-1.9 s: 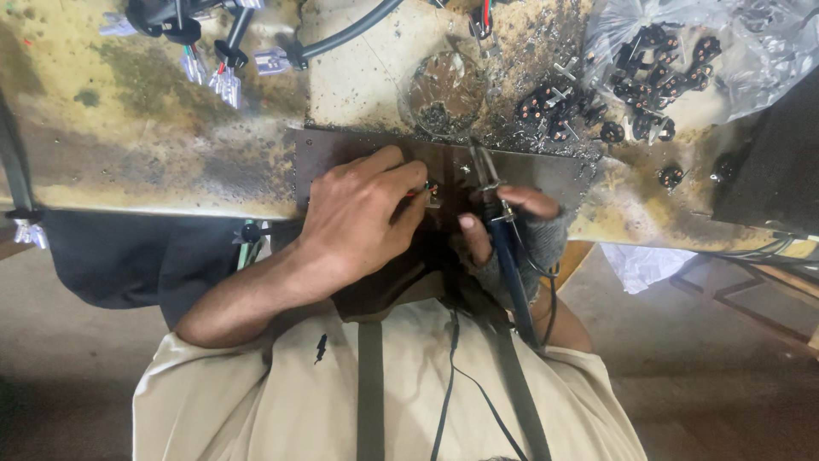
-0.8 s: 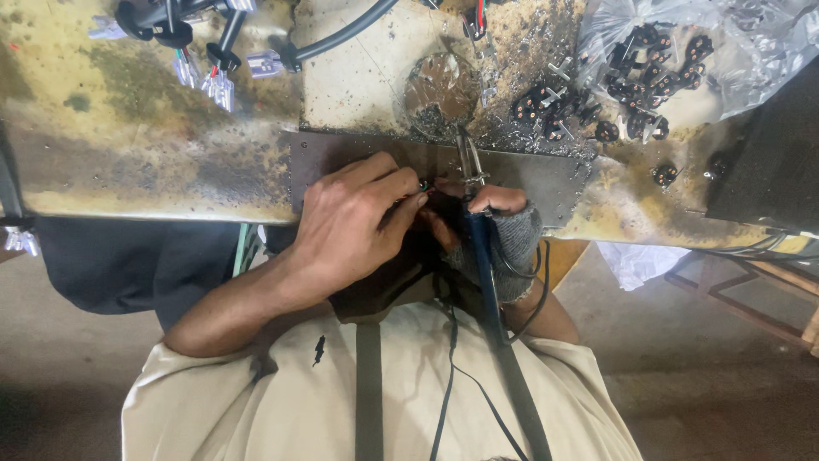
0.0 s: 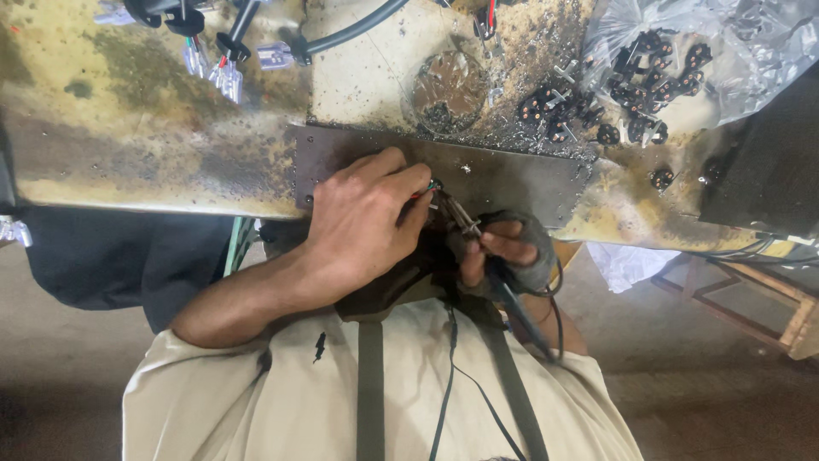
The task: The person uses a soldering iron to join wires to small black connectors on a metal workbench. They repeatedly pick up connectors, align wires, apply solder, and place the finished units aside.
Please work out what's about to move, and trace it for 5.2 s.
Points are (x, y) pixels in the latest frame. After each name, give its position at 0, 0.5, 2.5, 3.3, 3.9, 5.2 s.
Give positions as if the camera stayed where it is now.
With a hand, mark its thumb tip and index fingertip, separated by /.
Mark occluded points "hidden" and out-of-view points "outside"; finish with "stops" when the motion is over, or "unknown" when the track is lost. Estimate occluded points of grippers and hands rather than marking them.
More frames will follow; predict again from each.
blue-handled soldering iron: (493, 271) (508, 264) (586, 201) (609, 202) (559, 221) (577, 177)
right hand: (478, 238)/(498, 239) (484, 239)/(502, 236) (565, 161)/(610, 155) (568, 156)/(670, 155) (541, 179)/(564, 174) (531, 148)/(574, 117)

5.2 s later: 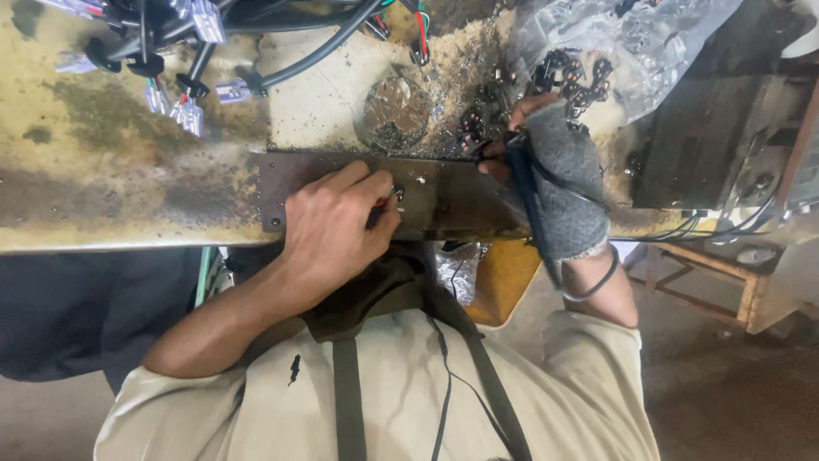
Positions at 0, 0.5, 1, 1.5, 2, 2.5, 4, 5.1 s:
blue-handled soldering iron: (522, 179) (506, 221) (461, 234) (448, 231) (445, 228) (466, 221) (469, 219) (480, 216)
black cable with coloured wires: (380, 207) (384, 207) (384, 210) (331, 210) hidden hidden hidden hidden
black cable with coloured wires: hidden hidden hidden hidden hidden outside (392, 211) (381, 220)
small round black connector: hidden hidden (417, 194) (410, 193) (402, 192) stops
left hand: (390, 205)/(379, 199) (394, 206)/(383, 200) (390, 207)/(384, 196) (326, 217)/(316, 203) outside outside (394, 226)/(380, 226) (404, 215)/(395, 206)
right hand: (478, 158)/(510, 127) (448, 189)/(498, 164) (411, 204)/(465, 192) (402, 197)/(440, 192) (398, 203)/(439, 188) (429, 204)/(454, 184) (416, 205)/(451, 188) (425, 205)/(477, 185)

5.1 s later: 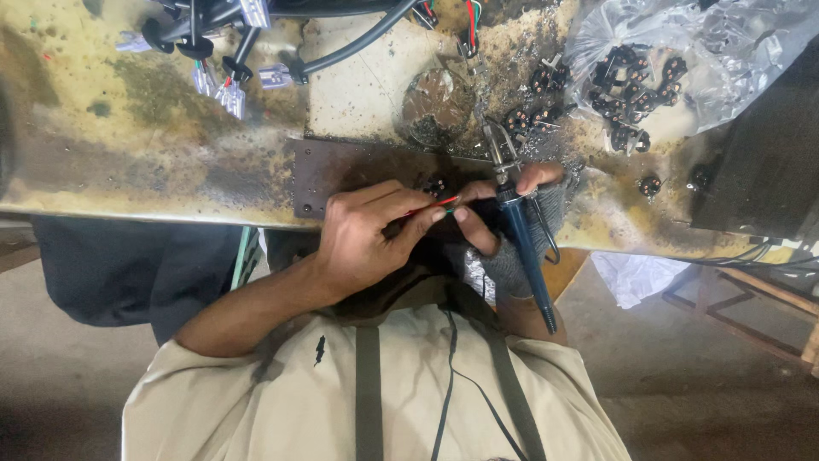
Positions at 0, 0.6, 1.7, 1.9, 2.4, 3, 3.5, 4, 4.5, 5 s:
blue-handled soldering iron: (516, 220) (494, 228) (495, 252) (507, 261) (479, 273) (510, 270) (511, 271) (502, 280) (506, 277) (510, 278)
black cable with coloured wires: (412, 215) (397, 130) (392, 202) (392, 201) (401, 201) (409, 199) stops
left hand: (436, 212)/(428, 202) (413, 131)/(395, 127) (413, 199)/(404, 198) (418, 199)/(405, 197) (421, 198)/(408, 195) stops
right hand: (460, 204)/(517, 187) (452, 219)/(492, 199) (459, 234)/(499, 212) (482, 233)/(510, 223) (464, 243)/(480, 239) (488, 242)/(510, 237) (490, 238)/(508, 231) (488, 247)/(508, 242) (489, 241)/(508, 233) (490, 243)/(509, 234)

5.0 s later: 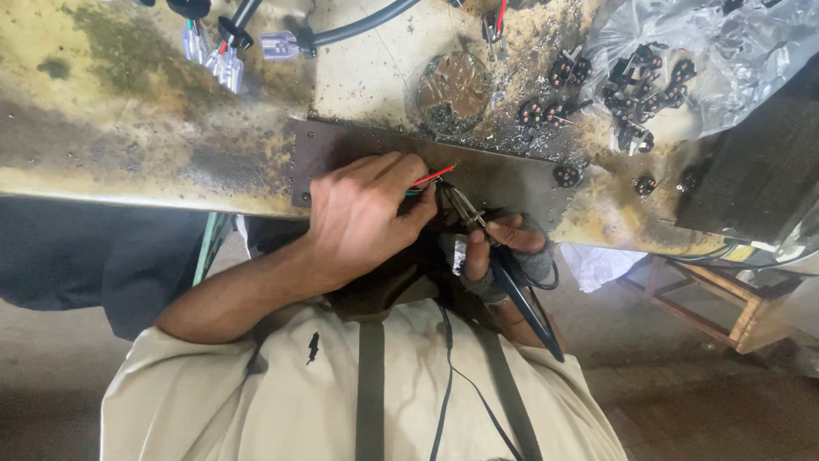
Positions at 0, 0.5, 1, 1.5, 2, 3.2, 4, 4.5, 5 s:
blue-handled soldering iron: (500, 269) (504, 263) (489, 246) (473, 237) (467, 234) (580, 219) (590, 210) (556, 212) (492, 209)
black cable with coloured wires: (412, 187) (412, 186) (414, 185) (417, 180) (416, 179) (422, 175) (423, 179) (423, 170) (412, 171)
small round black connector: (566, 175) (566, 175) (566, 175) (566, 175) (566, 175) hidden hidden hidden (455, 175)
right hand: (481, 233)/(501, 225) (487, 231)/(508, 228) (465, 223)/(485, 215) (449, 233)/(449, 229) (449, 234)/(450, 220) (532, 180)/(590, 184) (526, 180)/(599, 155) (493, 182)/(543, 169) (442, 174)/(496, 168)

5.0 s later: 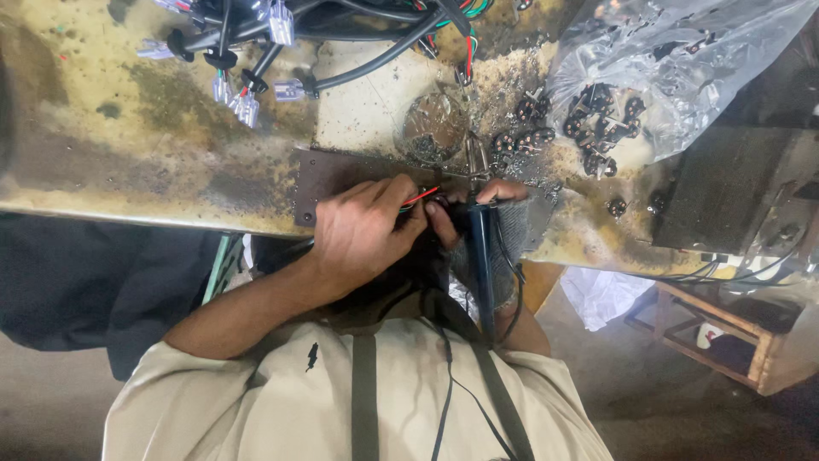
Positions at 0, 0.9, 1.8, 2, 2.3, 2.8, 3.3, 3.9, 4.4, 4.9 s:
blue-handled soldering iron: (480, 233) (463, 241) (462, 233) (458, 232) (459, 230) (485, 239) (488, 246) (478, 247) (488, 249) (454, 232)
black cable with coloured wires: (407, 204) (292, 33) outside outside hidden hidden hidden hidden hidden hidden
black cable with coloured wires: hidden hidden hidden hidden hidden (396, 217) (422, 222) (407, 230) (399, 226) (393, 172)
small round black connector: (442, 200) (427, 195) (423, 194) (421, 194) (421, 193) (430, 196) (430, 196) (430, 196) (430, 196) (420, 172)
left hand: (418, 209)/(402, 199) outside (338, 20)/outside (330, 8)/outside (385, 15)/outside (402, 220)/(413, 200) (417, 231)/(421, 219) (428, 236)/(429, 220) (423, 223)/(418, 216) (393, 171)/(387, 168)
right hand: (433, 202)/(480, 195) (417, 209)/(464, 204) (416, 206)/(462, 195) (412, 204)/(448, 194) (415, 205)/(454, 194) (437, 217)/(485, 208) (441, 234)/(491, 225) (427, 235)/(480, 221) (441, 220)/(494, 216) (416, 207)/(462, 197)

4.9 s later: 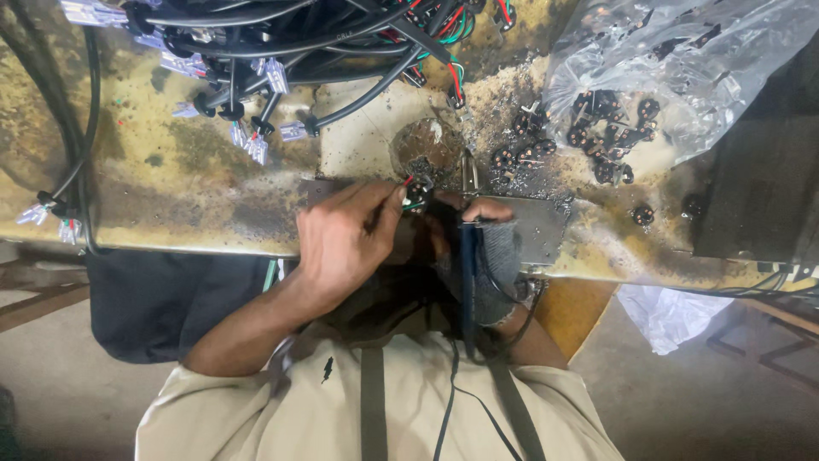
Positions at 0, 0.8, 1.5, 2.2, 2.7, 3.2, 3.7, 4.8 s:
blue-handled soldering iron: (468, 250) (497, 245) (472, 267) (481, 275) (512, 306) (510, 307) (509, 304) (517, 303)
black cable with coloured wires: (399, 195) (400, 191) (419, 236) (412, 240) (417, 240) (411, 241) stops
small round black connector: (418, 193) (420, 209) (422, 221) (418, 224) stops
left hand: (399, 194)/(394, 191) (412, 182)/(399, 177) (423, 240)/(415, 239) (418, 243)/(409, 231) (424, 244)/(407, 237) (421, 246)/(409, 241) (430, 244)/(412, 241) (425, 237)/(409, 240)
right hand: (431, 227)/(473, 215) (480, 224)/(506, 209) (433, 251)/(466, 234) (440, 260)/(446, 224) (495, 266)/(510, 264) (493, 262)/(502, 259) (480, 281)/(496, 267) (486, 273)/(500, 261)

